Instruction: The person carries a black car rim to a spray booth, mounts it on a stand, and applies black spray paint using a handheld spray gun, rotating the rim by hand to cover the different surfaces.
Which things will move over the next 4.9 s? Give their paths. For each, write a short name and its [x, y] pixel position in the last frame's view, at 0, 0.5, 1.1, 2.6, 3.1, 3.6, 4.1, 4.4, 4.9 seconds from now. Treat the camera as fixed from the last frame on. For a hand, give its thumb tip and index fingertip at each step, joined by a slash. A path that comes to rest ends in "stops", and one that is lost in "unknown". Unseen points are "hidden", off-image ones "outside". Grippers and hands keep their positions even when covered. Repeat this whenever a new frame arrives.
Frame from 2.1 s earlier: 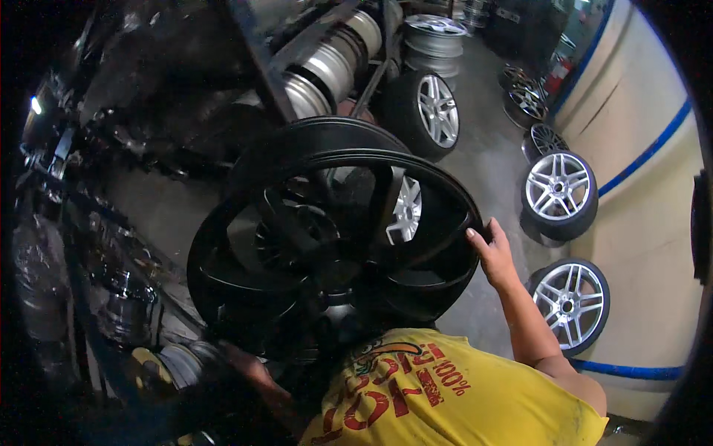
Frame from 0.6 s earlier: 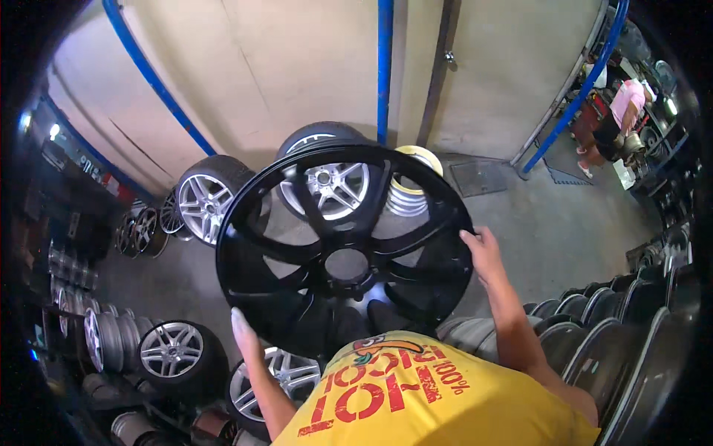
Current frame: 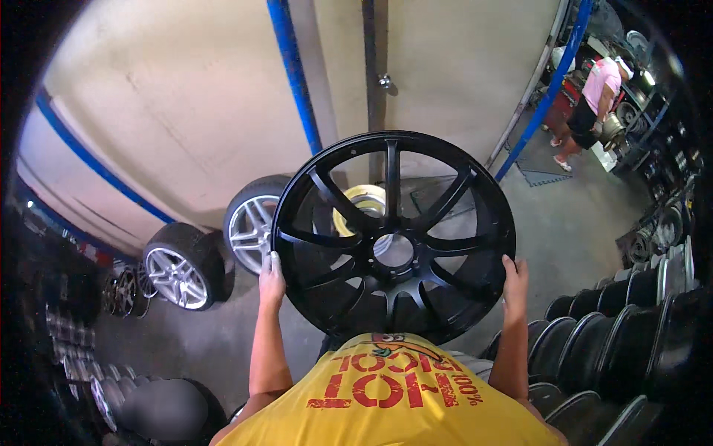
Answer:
black car rim: [393, 243] [452, 167] [476, 125] [403, 51] [382, 40] [383, 37] [376, 37] [371, 38] [361, 40]
beige door with metal knob: [466, 72] [466, 72] [453, 33] [466, 21] [456, 16] stops
left hand: [274, 253]/[278, 255] [357, 166]/[358, 174] [406, 110]/[401, 121] [355, 66]/[353, 76] [335, 71]/[330, 81] [338, 63]/[333, 74] [333, 65]/[329, 77] [331, 68]/[328, 80] unknown
right hand: [505, 258]/[505, 260] [545, 194]/[546, 199] [551, 155]/[549, 160] [454, 47]/[455, 50] [431, 29]/[431, 31] [431, 25]/[432, 28] [424, 24]/[426, 25] [419, 21]/[420, 22] [406, 20]/[408, 21]

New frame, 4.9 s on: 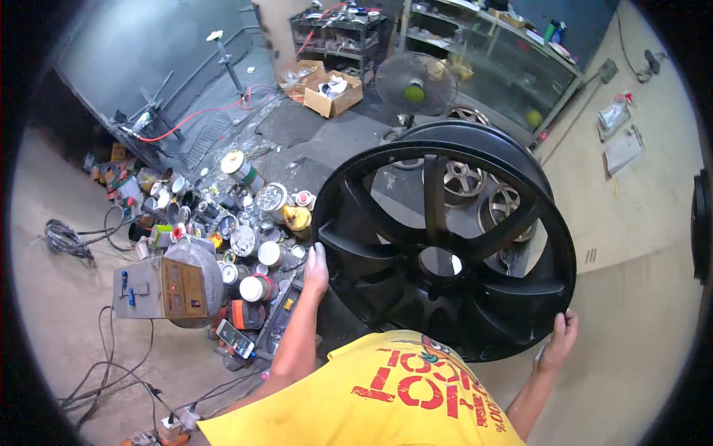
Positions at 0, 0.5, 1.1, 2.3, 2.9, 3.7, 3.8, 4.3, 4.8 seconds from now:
black car rim: [442, 248] [405, 146] [335, 81] [252, 45] [219, 39] [211, 33] [211, 33] [215, 40] [215, 40]
right hand: [559, 317]/[560, 312] [524, 175]/[522, 172] [426, 65]/[431, 67] [296, 14]/[300, 15] [258, 17]/[260, 17] [248, 8]/[253, 13] [251, 7]/[257, 13] [267, 49]/[272, 55] [258, 72]/[262, 73]

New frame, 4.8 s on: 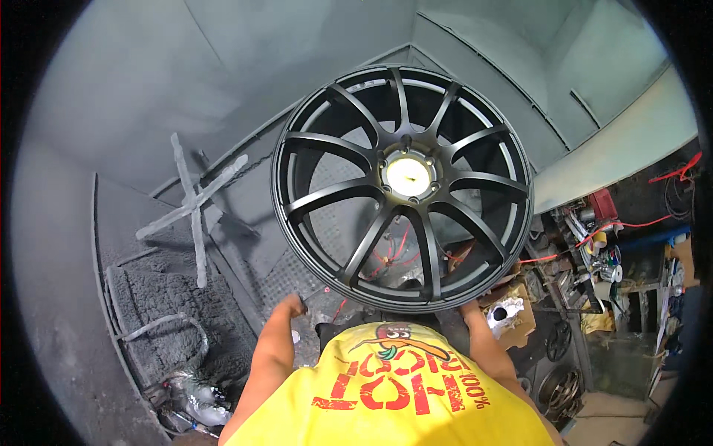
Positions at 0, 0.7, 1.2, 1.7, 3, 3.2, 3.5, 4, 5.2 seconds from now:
left hand: [303, 310]/[300, 309] [388, 346]/[390, 343] [374, 371]/[370, 370] [384, 354]/[375, 357] [383, 354]/[375, 354] [383, 355]/[375, 356] [383, 356]/[375, 357] [376, 366]/[366, 366] [394, 348]/[387, 347]
right hand: [449, 303]/[451, 290] [466, 323]/[466, 329] [468, 304]/[469, 304] [460, 310]/[462, 311] [465, 317]/[468, 311] [464, 300]/[464, 302] [459, 264]/[462, 260] [462, 266]/[462, 262] [537, 325]/[541, 328]

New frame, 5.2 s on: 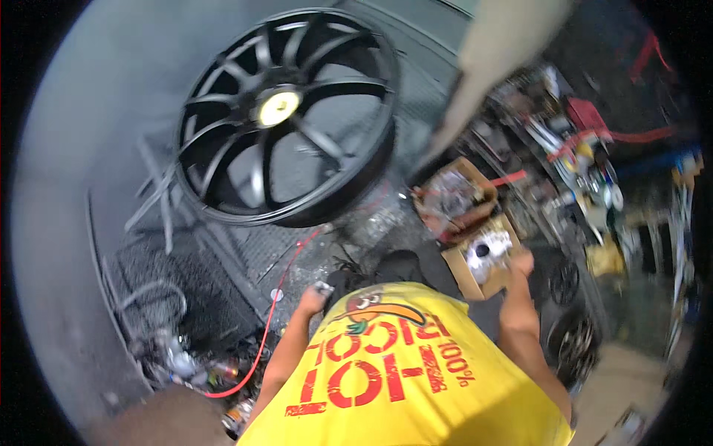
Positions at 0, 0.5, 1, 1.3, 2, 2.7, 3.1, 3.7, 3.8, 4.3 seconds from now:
metal spray gun with paint cup: hidden hidden hidden hidden [288, 309] [180, 294] [184, 296] [197, 299] [202, 290] [290, 118]
red air hose: [275, 301] [275, 301] [275, 301] [281, 340] [297, 319] [344, 263] [357, 257] [370, 254] [378, 253] [430, 219]
left hand: [332, 290]/[327, 291] [319, 327]/[325, 320] [242, 357]/[241, 355] [192, 399]/[191, 405] [186, 377]/[189, 379] [243, 340]/[233, 334] [240, 330]/[236, 315] [266, 323]/[268, 314] [277, 325]/[281, 311] [236, 294]/[239, 287]
right hand: [511, 252]/[518, 255] [428, 244]/[432, 252] [395, 245]/[396, 245] [379, 256]/[386, 257] [290, 313]/[296, 303] [191, 314]/[192, 292] [208, 311]/[190, 287] [214, 325]/[206, 292] [221, 318]/[214, 284] [301, 165]/[308, 122]

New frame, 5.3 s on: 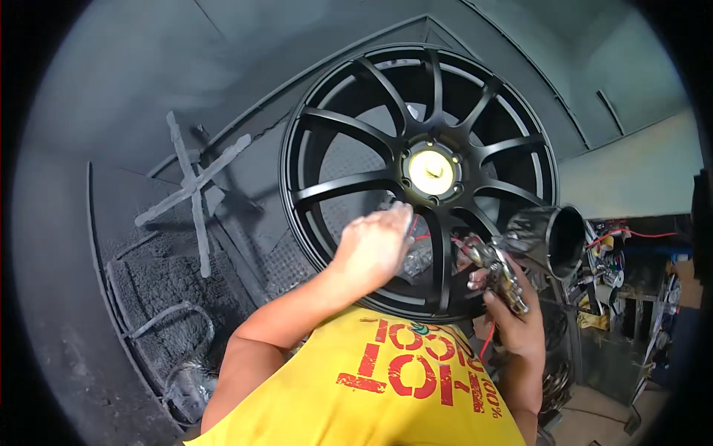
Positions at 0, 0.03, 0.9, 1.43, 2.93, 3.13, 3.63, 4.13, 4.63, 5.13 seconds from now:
metal spray gun with paint cup: [519, 259] [520, 259] [599, 239] [531, 306] [456, 257] [478, 217] [594, 188] [606, 267] [568, 284] [464, 295]
red air hose: [488, 340] [487, 338] [522, 325] [513, 374] hidden hidden [495, 225] [502, 335] [508, 347] [395, 258]
left hand: [405, 245]/[403, 214] [411, 244]/[414, 212] [337, 220]/[332, 189] [405, 319]/[402, 279] [300, 214]/[287, 172] [292, 173]/[286, 137] [334, 138]/[336, 98] [328, 155]/[330, 115] [331, 166]/[324, 127] [352, 263]/[335, 215]
right hand: [482, 297]/[490, 256] [487, 295]/[494, 255] [569, 264]/[576, 238] [508, 341]/[512, 307] [442, 314]/[428, 265] [451, 276]/[444, 216] [556, 215]/[568, 177] [577, 276]/[585, 259] [535, 312]/[546, 280] [448, 335]/[443, 299]

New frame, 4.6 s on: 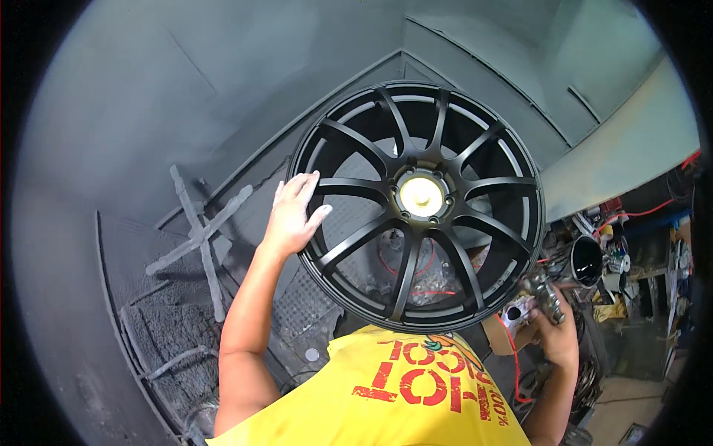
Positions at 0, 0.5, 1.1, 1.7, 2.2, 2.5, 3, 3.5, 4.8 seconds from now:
metal spray gun with paint cup: [561, 281] [458, 308] [381, 250] [456, 233] [590, 308] [552, 353] [514, 356] [511, 371] [484, 390]
red air hose: [513, 351] [391, 284] [389, 275] [387, 265] [489, 340] [459, 360] [461, 343] [473, 359] [450, 348]
left hand: [327, 210]/[317, 175] [355, 294]/[334, 253] [339, 318]/[335, 285] [351, 286]/[355, 281] [421, 373]/[433, 373] [427, 413]/[437, 409] [443, 381]/[442, 378] [447, 371]/[447, 371] [420, 302]/[423, 295]
right hand: [534, 314]/[540, 282] [448, 347]/[439, 315] [378, 298]/[364, 264] [426, 287]/[429, 230] [561, 311]/[564, 301] [526, 352]/[532, 346] [494, 367]/[502, 353] [494, 383]/[503, 368] [468, 405]/[474, 387]

